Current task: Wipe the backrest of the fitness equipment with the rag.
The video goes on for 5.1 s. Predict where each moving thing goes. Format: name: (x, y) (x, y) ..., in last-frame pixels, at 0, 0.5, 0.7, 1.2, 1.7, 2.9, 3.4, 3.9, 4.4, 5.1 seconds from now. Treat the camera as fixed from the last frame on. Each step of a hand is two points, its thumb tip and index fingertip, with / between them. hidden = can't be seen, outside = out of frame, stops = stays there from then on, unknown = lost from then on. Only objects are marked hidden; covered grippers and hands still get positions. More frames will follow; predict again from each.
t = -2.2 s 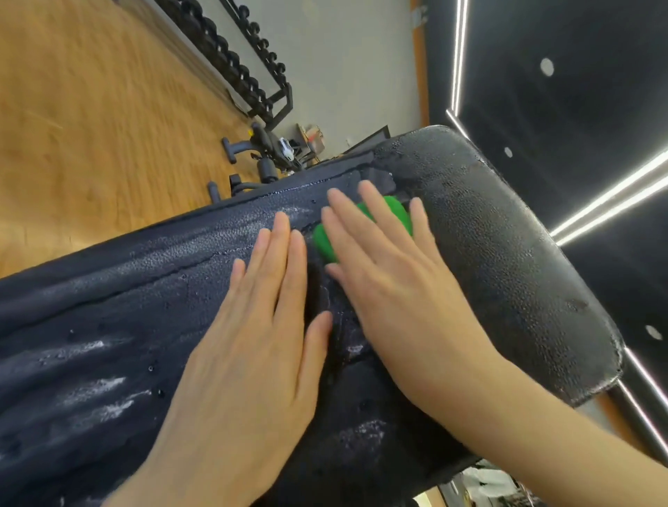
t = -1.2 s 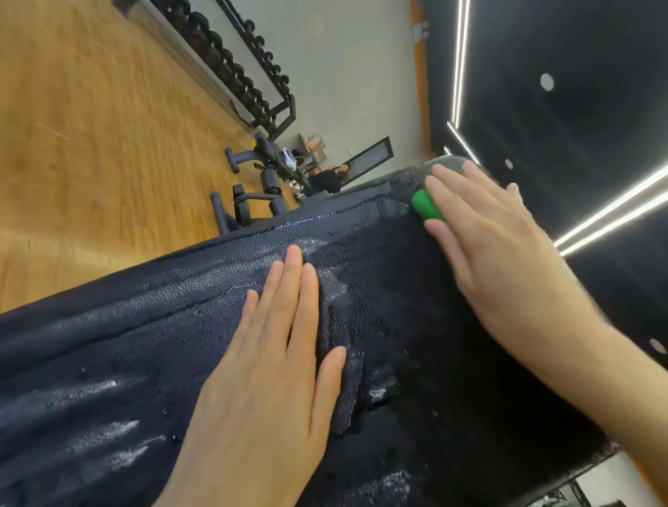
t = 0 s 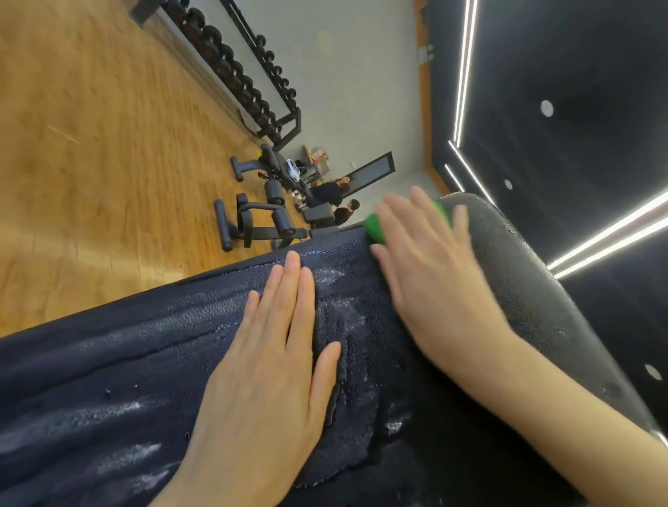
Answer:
green rag: (407, 222) (358, 223) (368, 246) (347, 214) (279, 239) (369, 259) (321, 267) (315, 296) (389, 290) (378, 332)
left hand: (332, 334)/(300, 269) (332, 346)/(298, 277) (328, 346)/(295, 278) (296, 336)/(262, 274) (273, 333)/(242, 268) (272, 355)/(244, 277) (272, 355)/(246, 277) (266, 380)/(239, 291) (280, 410)/(254, 323) (264, 475)/(250, 370)
right hand: (374, 249)/(374, 205) (341, 249)/(332, 213) (357, 262)/(349, 242) (319, 225)/(321, 216) (266, 253)/(256, 224) (357, 285)/(346, 233) (297, 297)/(292, 252) (309, 332)/(297, 280) (371, 323)/(365, 266) (361, 369)/(351, 310)

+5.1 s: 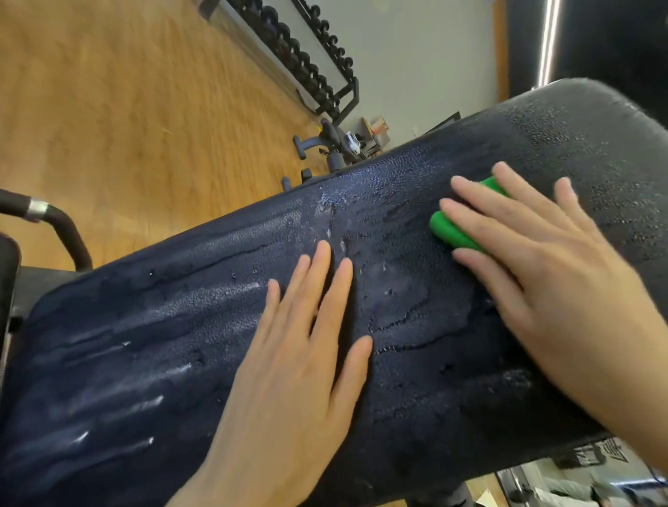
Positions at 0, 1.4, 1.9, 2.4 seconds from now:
green rag: (475, 214) hidden hidden (448, 355)

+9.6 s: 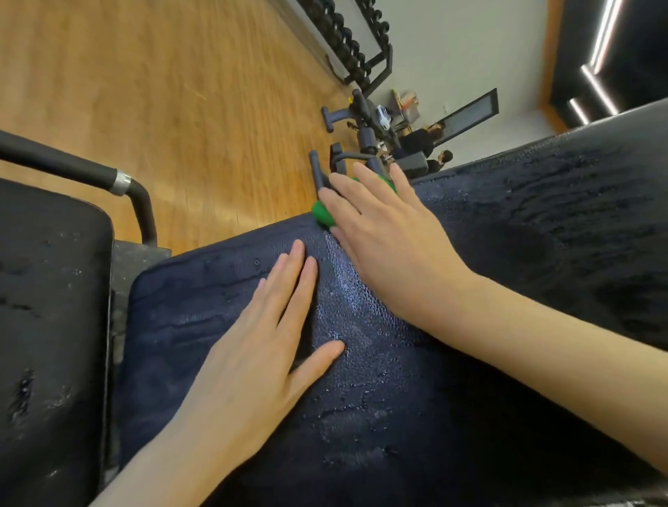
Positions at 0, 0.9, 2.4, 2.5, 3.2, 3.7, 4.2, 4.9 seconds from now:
green rag: (353, 204) (414, 256) (299, 244) (356, 241) (294, 222) (289, 281) (291, 280) (284, 310)
left hand: (347, 341)/(316, 254) (341, 346)/(309, 252) (287, 333)/(257, 266) (278, 337)/(249, 267) (275, 338)/(246, 272) (251, 349)/(233, 284) (247, 357)/(230, 290) (239, 378)/(222, 308)
right hand: (352, 227)/(343, 190) (408, 290)/(389, 243) (300, 271)/(286, 234) (348, 279)/(332, 235) (283, 252)/(285, 220) (279, 317)/(273, 270) (301, 314)/(273, 264) (273, 344)/(271, 290)

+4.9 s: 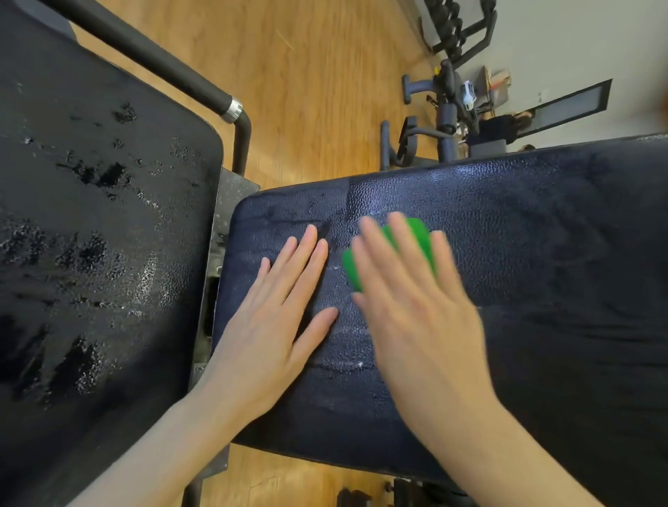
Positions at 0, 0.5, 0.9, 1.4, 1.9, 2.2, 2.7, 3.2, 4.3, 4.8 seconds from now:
green rag: (388, 254) (391, 275) (414, 306) (507, 331) (446, 342) (486, 376) (405, 388) (429, 439) (310, 384) (373, 383)
left hand: (335, 308)/(324, 241) (320, 327)/(316, 262) (325, 357)/(316, 282) (323, 356)/(314, 280) (322, 358)/(313, 282) (305, 409)/(300, 327) (304, 407)/(297, 328) (303, 409)/(294, 328) (270, 395)/(283, 333) (269, 396)/(280, 331)
right hand: (373, 283)/(376, 233) (377, 309)/(373, 258) (394, 342)/(384, 288) (473, 362)/(467, 303) (411, 375)/(408, 325) (450, 408)/(441, 350) (382, 427)/(374, 375) (400, 480)/(382, 420) (294, 430)/(291, 378) (349, 427)/(337, 369)

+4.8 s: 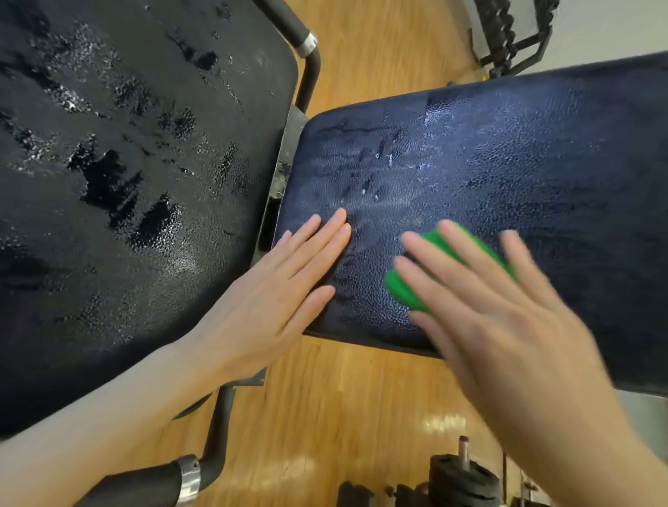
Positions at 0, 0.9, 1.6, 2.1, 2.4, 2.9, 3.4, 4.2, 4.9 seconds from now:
green rag: (447, 270) (445, 218) (385, 237) (364, 177) (423, 171) (366, 154) (386, 185) (413, 119) (401, 102)
left hand: (332, 284)/(347, 226) (330, 287)/(332, 214) (312, 212)/(333, 169) (314, 216)/(330, 167) (316, 217)/(330, 167) (317, 216)/(329, 167) (317, 213)/(327, 164) (320, 215)/(330, 162) (262, 174)/(260, 119)
right hand: (418, 309)/(406, 261) (421, 245)/(417, 204) (366, 269)/(362, 220) (348, 205)/(352, 167) (404, 199)/(408, 157) (350, 181)/(350, 145) (369, 226)/(367, 170) (391, 136)/(397, 106) (378, 122)/(383, 92)

